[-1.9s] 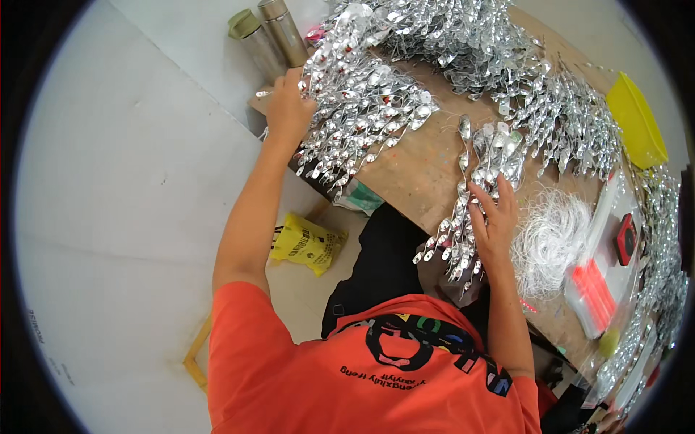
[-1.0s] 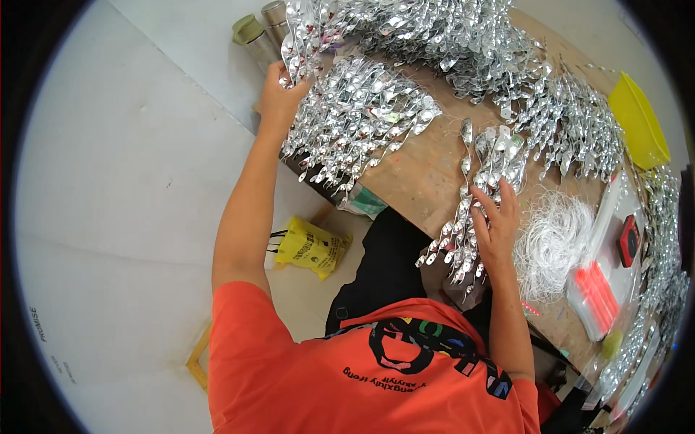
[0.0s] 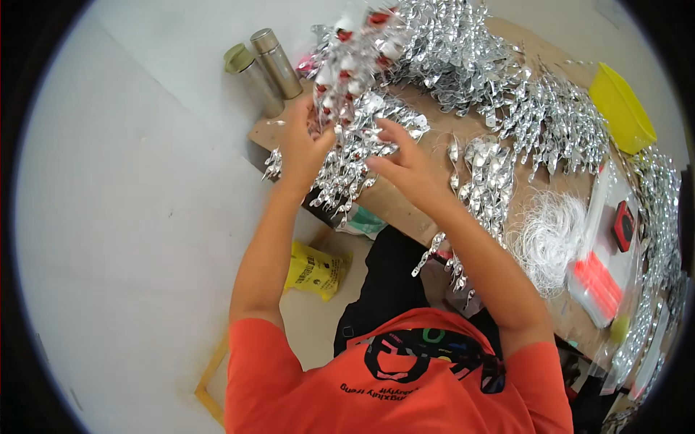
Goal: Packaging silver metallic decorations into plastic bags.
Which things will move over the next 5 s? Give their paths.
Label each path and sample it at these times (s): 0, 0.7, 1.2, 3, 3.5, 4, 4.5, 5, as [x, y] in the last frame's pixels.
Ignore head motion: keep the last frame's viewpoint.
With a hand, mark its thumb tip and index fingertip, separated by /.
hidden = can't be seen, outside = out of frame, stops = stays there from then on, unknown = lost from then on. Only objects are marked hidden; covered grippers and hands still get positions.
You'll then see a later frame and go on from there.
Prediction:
small bunch of silver spiral decorations: [350, 60] [371, 56] [401, 178] [415, 173] [416, 175] [403, 166] [401, 166] [396, 161]
left hand: [330, 126]/[318, 100] [346, 99]/[335, 61] [410, 240]/[399, 205] [406, 202]/[410, 188] [411, 199]/[412, 189] [403, 193]/[403, 182] stops
right hand: [374, 157]/[373, 131] [385, 113]/[374, 117] [437, 257]/[428, 244] [456, 215]/[451, 212] [461, 212]/[440, 196] [453, 217]/[435, 206] [447, 216]/[423, 206] [445, 206]/[424, 196]

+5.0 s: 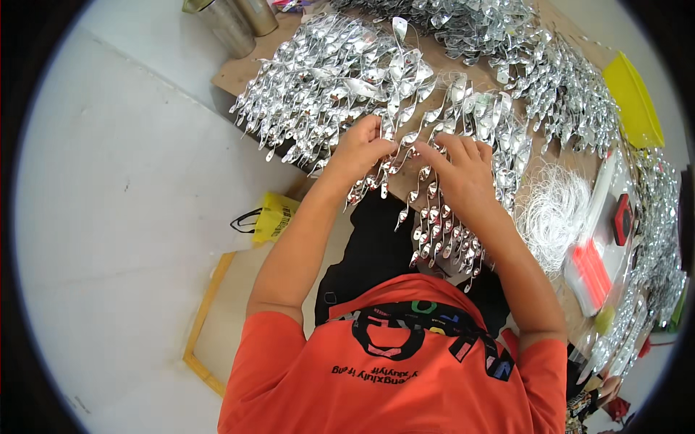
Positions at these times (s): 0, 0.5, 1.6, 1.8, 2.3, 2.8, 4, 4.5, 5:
small bunch of silver spiral decorations: [392, 109] [401, 111] [308, 70] hidden hidden hidden hidden hidden hidden
large bundle of silver spiral decorations: [467, 179] [467, 179] [467, 179] [467, 179] [475, 177] [470, 174] [472, 193] stops
left hand: [396, 144]/[394, 134] [397, 149]/[398, 136] [315, 104]/[310, 70] [410, 148]/[409, 106] [456, 205]/[450, 165] [465, 182]/[451, 137] [460, 180]/[450, 145] [458, 178]/[449, 148] [455, 175]/[449, 148]
right hand: [447, 168]/[424, 153] [423, 159]/[411, 141] [460, 169]/[457, 144] [542, 204]/[552, 180] [462, 220]/[483, 189] [480, 87]/[480, 78] [541, 105]/[524, 103] [515, 126]/[505, 135] [538, 111]/[524, 110]

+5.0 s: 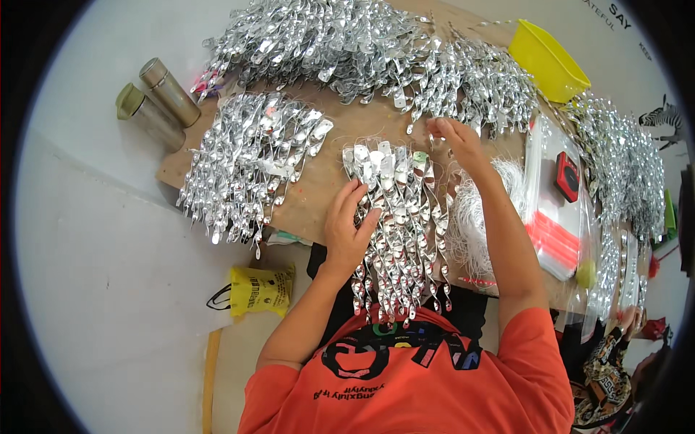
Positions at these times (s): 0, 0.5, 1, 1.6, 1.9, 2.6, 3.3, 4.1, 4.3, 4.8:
left hand: [375, 211]/[363, 188] [377, 212]/[364, 189] [380, 213]/[368, 190] [395, 223]/[377, 193] [405, 229]/[390, 191] [416, 243]/[413, 213] [396, 240]/[400, 213] [389, 245]/[396, 220] [440, 250]/[449, 224] [537, 246]/[543, 232]
right hand: [440, 121]/[430, 124] [465, 145]/[461, 139] [426, 214]/[428, 188] [405, 228]/[413, 200] [462, 260]/[453, 247] [380, 357]/[366, 332] [492, 287]/[490, 277] [553, 207]/[552, 209] [556, 202]/[555, 205] [548, 207]/[548, 208]

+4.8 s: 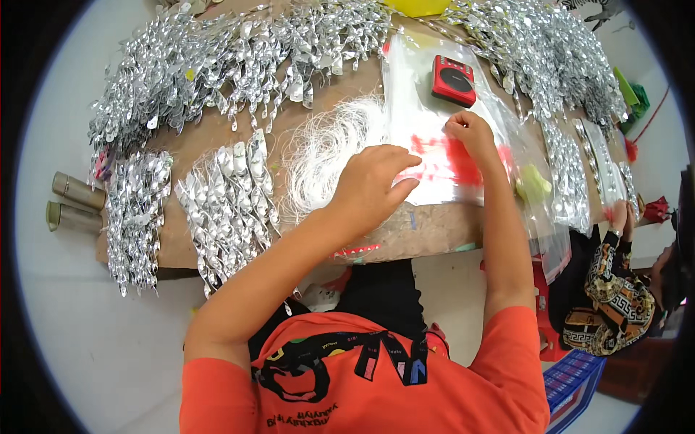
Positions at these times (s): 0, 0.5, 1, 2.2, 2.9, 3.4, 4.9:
clear plastic zip bag: [434, 130] [437, 122] [434, 130] [300, 207] [301, 210] [288, 211] outside
red and black portable radio: [453, 81] [453, 81] [435, 76] stops
left hand: [415, 181]/[417, 161] [426, 120]/[427, 124] [417, 162]/[424, 165] [236, 245]/[246, 238] [265, 253]/[263, 242] [295, 303]/[308, 298] unknown
right hand: [448, 127]/[450, 128] [443, 120]/[443, 119] [441, 108]/[448, 110] [292, 265]/[271, 236] [309, 230]/[295, 225] [324, 217]/[307, 221] unknown

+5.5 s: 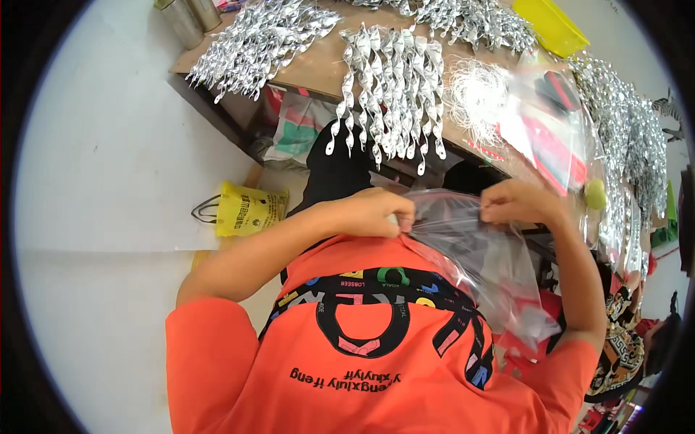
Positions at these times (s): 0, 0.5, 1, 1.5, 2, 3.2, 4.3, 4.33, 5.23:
large bundle of silver spiral decorations: [393, 95] [393, 95] [393, 95] [393, 95] [393, 95] [387, 64] [394, 88] stops
clear plastic zip bag: [478, 260] [426, 213] [403, 198] [409, 188] [403, 159] [390, 108] stops
left hand: [391, 233]/[397, 228] [344, 196]/[351, 188] [314, 184]/[323, 181] [326, 149]/[336, 151] [328, 115]/[335, 114] [342, 77]/[343, 78] [347, 82]/[349, 82] [347, 81]/[349, 82] [347, 77]/[351, 76]
right hand: [487, 217]/[490, 218] [441, 186]/[440, 183] [428, 182]/[427, 184] [439, 146]/[438, 152] [438, 120]/[439, 126] [367, 19]/[366, 15] [344, 25]/[344, 22] stops

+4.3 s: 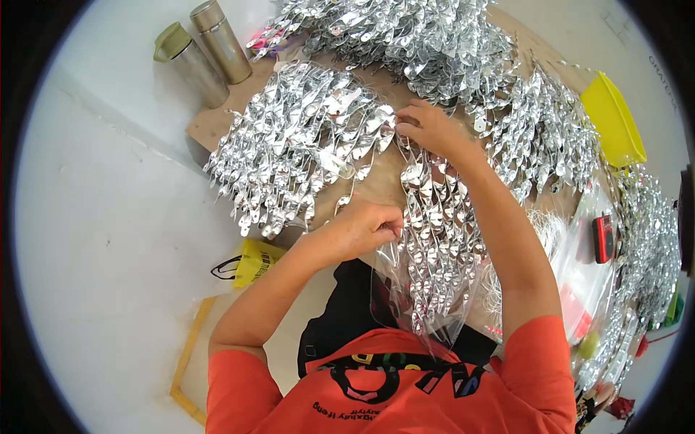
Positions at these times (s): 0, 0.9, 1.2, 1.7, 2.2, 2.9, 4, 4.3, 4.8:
large bundle of silver spiral decorations: [440, 226] [436, 230] [433, 233] [433, 240] [405, 242] [396, 240] [382, 242] [384, 241] [371, 247]
clear plastic zip bag: [426, 288] [423, 288] [421, 288] [416, 289] [387, 289] [378, 288] [363, 290] [367, 287] [346, 284]
left hand: [392, 237]/[394, 234] [393, 231]/[397, 228] [396, 229]/[398, 228] [383, 223]/[386, 220] [354, 217]/[358, 214] [343, 216]/[345, 213] [340, 212]/[342, 210] [341, 211]/[343, 207] [341, 199]/[344, 191]
right hand: [401, 127]/[400, 117] [404, 128]/[400, 122] [399, 140]/[402, 143] [438, 130]/[438, 131] [459, 145]/[455, 151] [514, 189]/[517, 177] [475, 181]/[470, 174] [450, 164]/[445, 165] [482, 259]/[478, 248]

